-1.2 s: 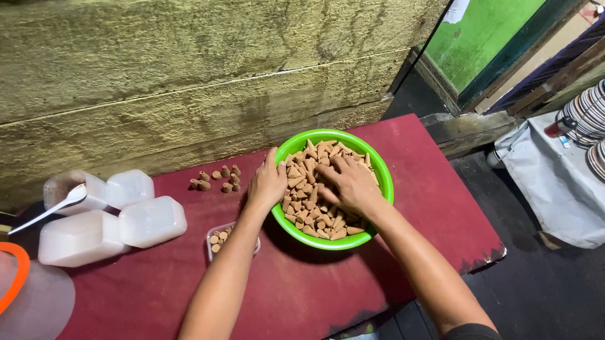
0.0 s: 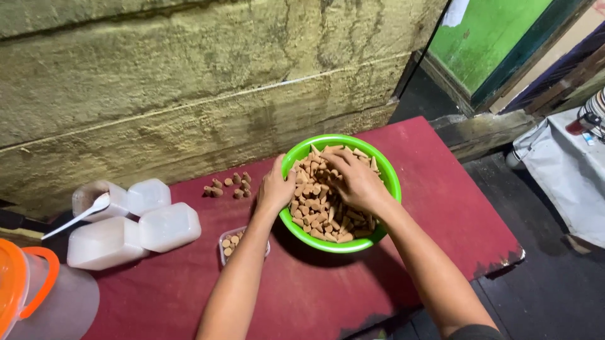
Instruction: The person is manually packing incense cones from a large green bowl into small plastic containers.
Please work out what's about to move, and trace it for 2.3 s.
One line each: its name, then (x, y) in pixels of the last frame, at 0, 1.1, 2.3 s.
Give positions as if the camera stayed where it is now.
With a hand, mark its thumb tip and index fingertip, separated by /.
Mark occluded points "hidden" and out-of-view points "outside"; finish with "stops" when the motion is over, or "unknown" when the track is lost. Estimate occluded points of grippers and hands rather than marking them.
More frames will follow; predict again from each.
left hand: (298, 173)/(290, 157) (330, 180)/(322, 160) (358, 235)/(377, 208)
right hand: (329, 180)/(318, 153) (372, 158)/(373, 143) (372, 160)/(365, 144)

